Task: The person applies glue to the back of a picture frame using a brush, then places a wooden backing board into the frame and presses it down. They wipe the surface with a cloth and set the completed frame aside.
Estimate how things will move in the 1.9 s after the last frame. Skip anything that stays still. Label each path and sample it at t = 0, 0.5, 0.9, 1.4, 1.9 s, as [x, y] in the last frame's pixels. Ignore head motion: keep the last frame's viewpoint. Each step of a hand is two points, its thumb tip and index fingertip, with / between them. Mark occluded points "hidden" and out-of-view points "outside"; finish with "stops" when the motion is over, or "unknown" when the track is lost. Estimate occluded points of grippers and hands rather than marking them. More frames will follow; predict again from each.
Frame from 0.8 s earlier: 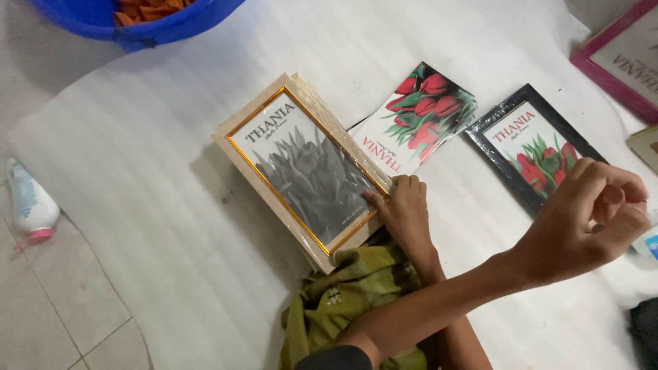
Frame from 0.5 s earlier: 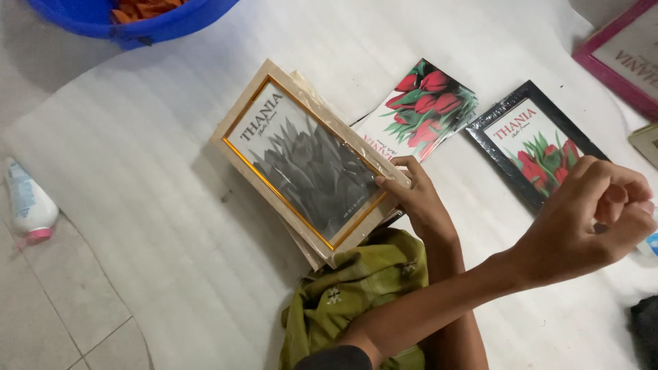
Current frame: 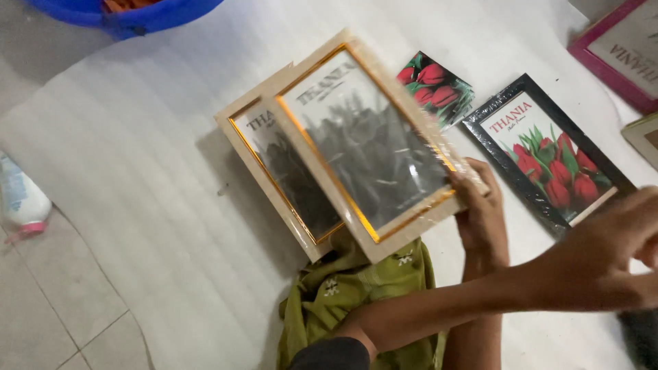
beige picture frame with gold trim: [372, 144] [499, 229] [604, 299] [614, 313] [545, 304]
left hand: outside outside [571, 222]/[550, 175] [598, 232]/[556, 209] [511, 234]/[488, 209]

